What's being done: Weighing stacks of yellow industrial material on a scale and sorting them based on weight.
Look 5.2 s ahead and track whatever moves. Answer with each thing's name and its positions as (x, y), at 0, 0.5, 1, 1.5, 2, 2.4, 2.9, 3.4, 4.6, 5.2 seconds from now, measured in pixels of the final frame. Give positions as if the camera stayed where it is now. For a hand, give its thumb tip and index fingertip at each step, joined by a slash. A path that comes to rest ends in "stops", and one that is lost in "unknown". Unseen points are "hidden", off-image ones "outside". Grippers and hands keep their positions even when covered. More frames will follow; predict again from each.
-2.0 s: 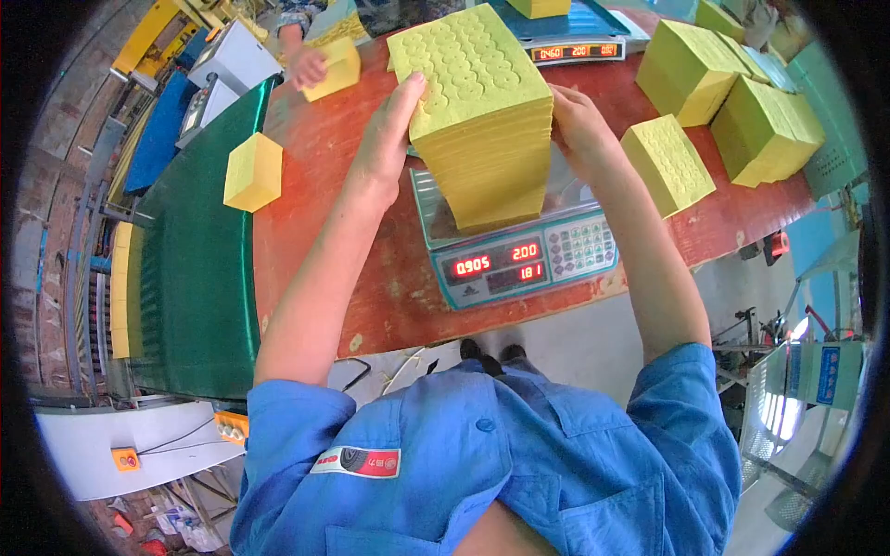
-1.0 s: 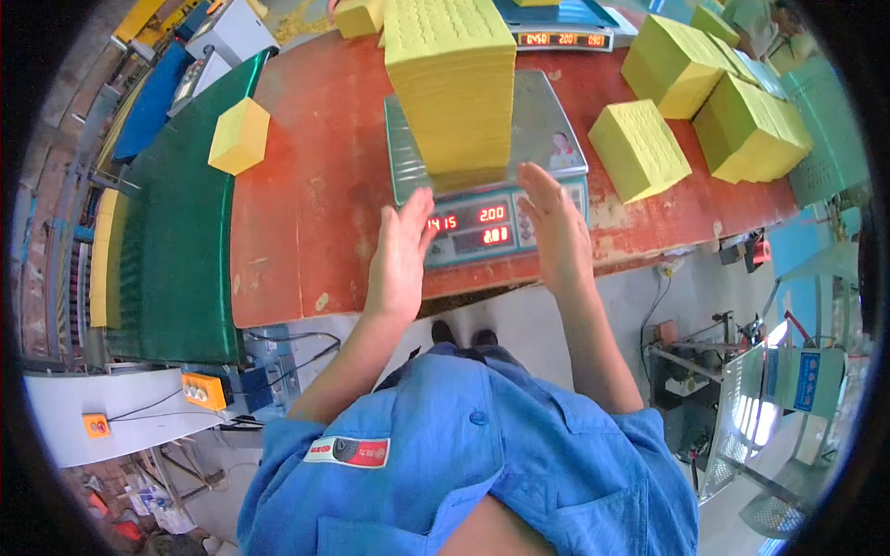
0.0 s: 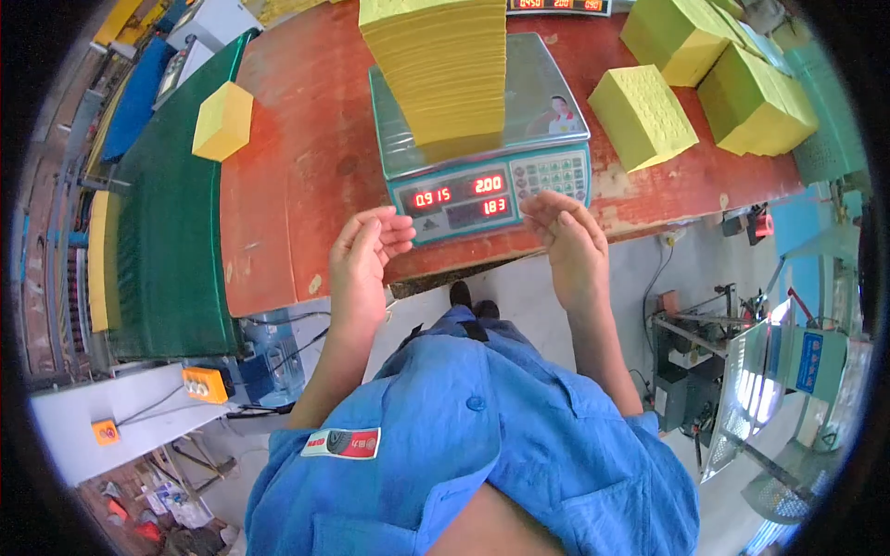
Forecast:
thin bunch of yellow paper sheets: hidden outside outside outside (597, 82) (645, 122) (645, 119) (643, 117) hidden hidden
left hand: (372, 224)/(392, 215) (403, 38)/(407, 13) (395, 27)/(394, 24) (408, 71)/(398, 62) (571, 200)/(580, 175) (633, 150)/(624, 143) (625, 141)/(613, 136) (637, 144)/(613, 126) (355, 145)/(367, 140) (388, 25)/(417, 38)
right hand: (563, 221)/(545, 200) (520, 197)/(502, 180) (527, 192)/(509, 178) (559, 159)/(528, 150) (639, 117)/(633, 98) (677, 139)/(670, 119) (675, 129)/(672, 107) (669, 132)/(671, 116) (546, 146)/(542, 126) (502, 82)/(488, 74)

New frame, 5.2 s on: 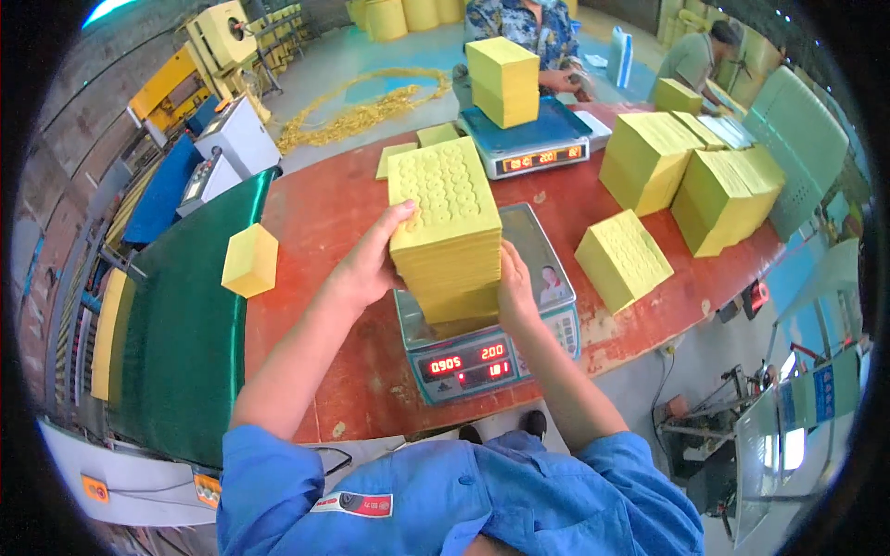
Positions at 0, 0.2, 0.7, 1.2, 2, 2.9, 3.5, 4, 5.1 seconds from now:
tall yellow paper stack: (448, 234) (457, 253) (469, 264) (688, 231) (690, 214) stops
short yellow paper stack: (249, 260) (249, 260) (249, 260) (249, 260) (249, 260) (249, 260) (249, 260) (249, 260) (276, 270)
left hand: (407, 209)/(429, 214) (413, 235)/(437, 242) (408, 248)/(432, 252) (689, 234)/(677, 233) (694, 210)/(664, 205) (235, 506)/(219, 504) (243, 510)/(230, 501) (234, 504)/(220, 495) (263, 274)/(265, 270)
right hand: (500, 248)/(488, 239) (512, 293)/(505, 277) (525, 319)/(505, 326) (714, 272)/(695, 268) (700, 283)/(696, 271) (293, 422)/(281, 426) (224, 379)/(215, 376) (265, 429)/(263, 428) (358, 414)/(352, 410)

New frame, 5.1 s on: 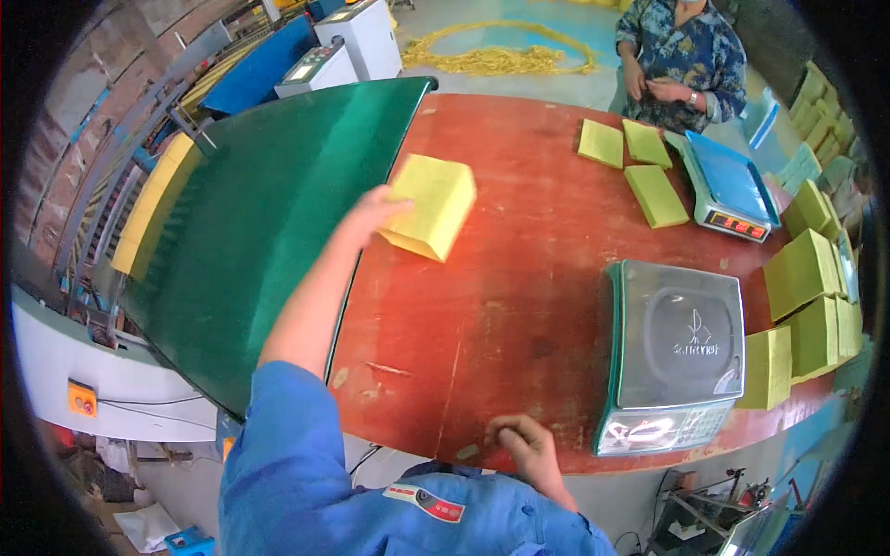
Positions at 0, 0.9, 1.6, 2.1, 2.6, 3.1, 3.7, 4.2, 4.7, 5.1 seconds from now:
short yellow paper stack: (765, 367) (765, 367) (765, 367) (765, 367) (758, 360) (744, 412) (747, 420) (756, 429) (750, 410) (760, 417)
short yellow paper stack: (428, 207) (507, 447) (713, 341) (711, 296) (701, 303) stops
left hand: (411, 207)/(410, 200) (494, 473)/(480, 425) (705, 347)/(688, 326) (666, 362)/(663, 343) (760, 362)/(749, 346) (739, 413)/(730, 394) (744, 426)/(739, 404) (757, 431)/(750, 415) (739, 422)/(730, 396) (746, 424)/(737, 399)
right hand: (503, 434)/(493, 426) (538, 498)/(527, 482) (766, 386)/(774, 361) (729, 339)/(744, 312) (764, 377)/(759, 358) (746, 449)/(750, 422) (742, 445)/(733, 440) (765, 447)/(755, 434) (763, 415)/(757, 402) (772, 427)/(765, 407)

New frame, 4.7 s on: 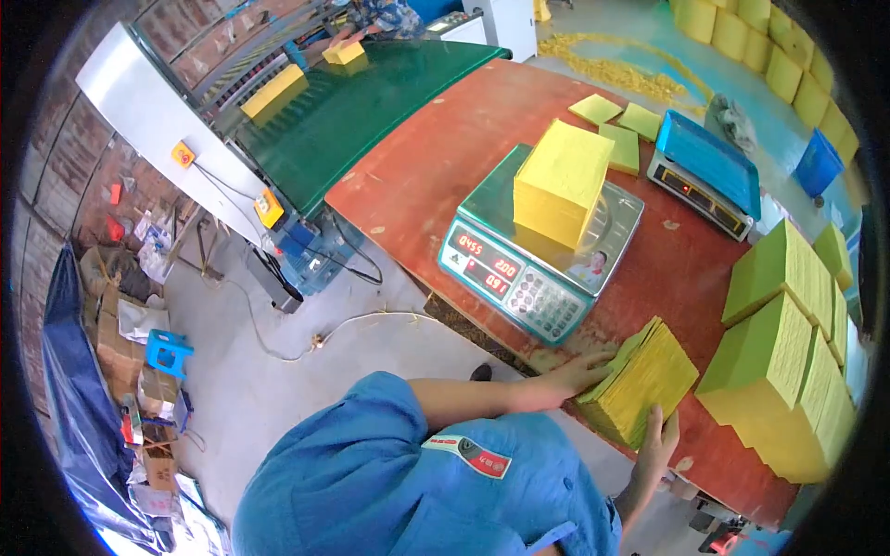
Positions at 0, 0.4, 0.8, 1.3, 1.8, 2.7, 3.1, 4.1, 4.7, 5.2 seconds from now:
short yellow paper stack: (638, 385) (634, 382) (628, 391) (600, 372) (598, 145) (581, 144) (591, 145) (581, 138) stops
left hand: (614, 382)/(623, 355) (601, 356)/(612, 335) (600, 372)/(615, 330) (577, 359)/(591, 316) (552, 96)/(575, 119) (551, 103)/(563, 117) (527, 118)/(555, 137) (526, 133)/(534, 95) (525, 104)/(527, 103) (536, 104)/(536, 113)
right hand: (656, 410)/(660, 397) (654, 420)/(661, 398) (650, 427)/(650, 402) (620, 406)/(606, 381) (646, 166)/(630, 162) (622, 159)/(610, 159) (625, 173)/(620, 166) (630, 222)/(622, 206) (624, 170)/(625, 159) (622, 165)/(628, 156)

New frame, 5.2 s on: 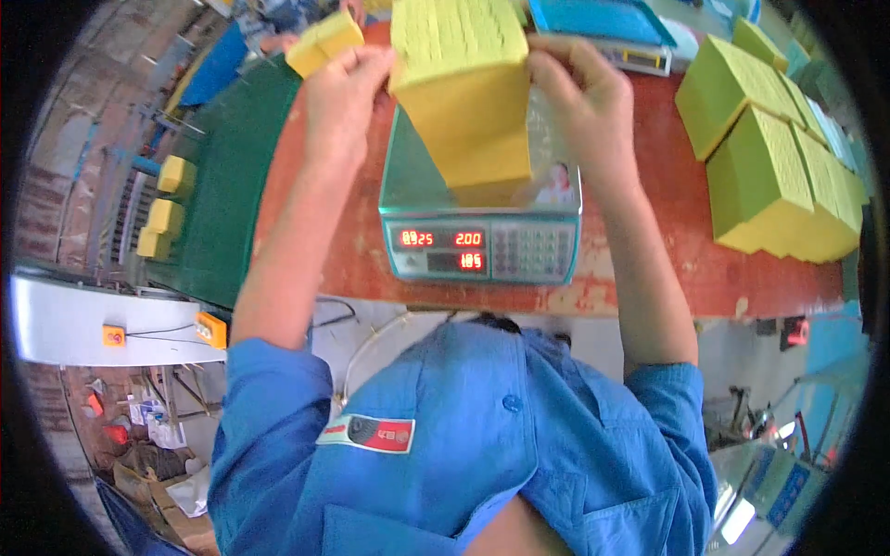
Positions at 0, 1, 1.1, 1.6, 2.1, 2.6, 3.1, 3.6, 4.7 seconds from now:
left hand: (387, 54)/(393, 64) (351, 54)/(356, 43) (359, 57)/(361, 43) (409, 74)/(408, 59) (364, 65)/(365, 41) (377, 90)/(372, 62) (373, 88)/(361, 64) (495, 28)/outside (458, 35)/(408, 21)
right hand: (534, 62)/(532, 48) (592, 79)/(574, 67) (593, 81)/(575, 68) (582, 83)/(568, 71) (541, 58)/(538, 49) (515, 74)/(525, 45) (545, 88)/(548, 72) (613, 183)/(610, 175) (592, 186)/(587, 180)

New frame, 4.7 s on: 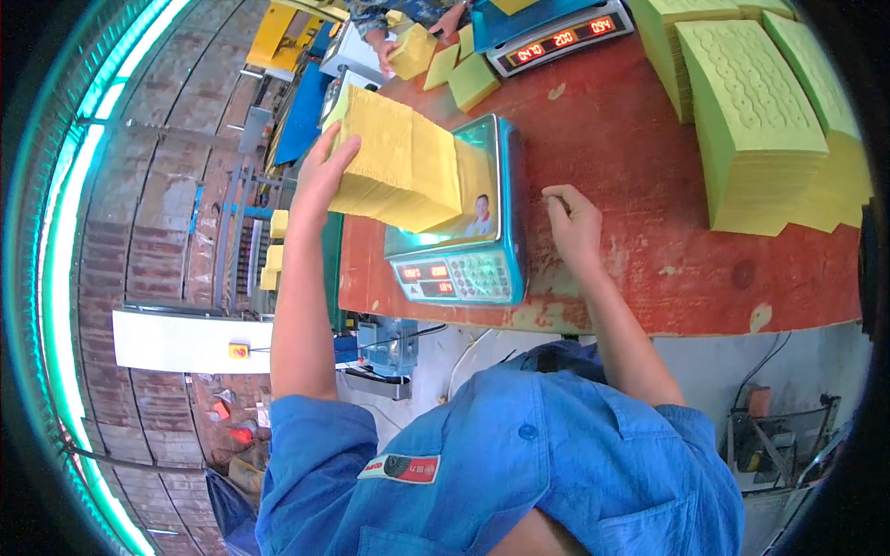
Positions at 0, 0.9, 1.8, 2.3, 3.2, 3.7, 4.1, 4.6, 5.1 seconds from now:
short yellow paper stack: (374, 156) (337, 171) (354, 169) (374, 158) stops
short yellow paper stack: (431, 181) (431, 181) (431, 181) (447, 175) (480, 191) stops
small bundle of yellow paper sheets: (473, 81) (473, 81) (473, 81) (473, 81) (484, 76) (494, 75) (450, 81) (405, 256) (416, 281)
yellow embossed paper sheet: hidden hidden hidden hidden (344, 140) (342, 137) (355, 134) (443, 62) (593, 237)
left hand: (356, 139)/(342, 128) (344, 204)/(350, 190) (361, 198)/(353, 176) (396, 193)/(386, 169) (490, 99)/(487, 95) (496, 96)/(495, 96) (424, 100)/(424, 100) (391, 283)/(392, 277) (396, 314)/(406, 320)
right hand: (553, 200)/(550, 194) (318, 141)/(305, 117) unknown

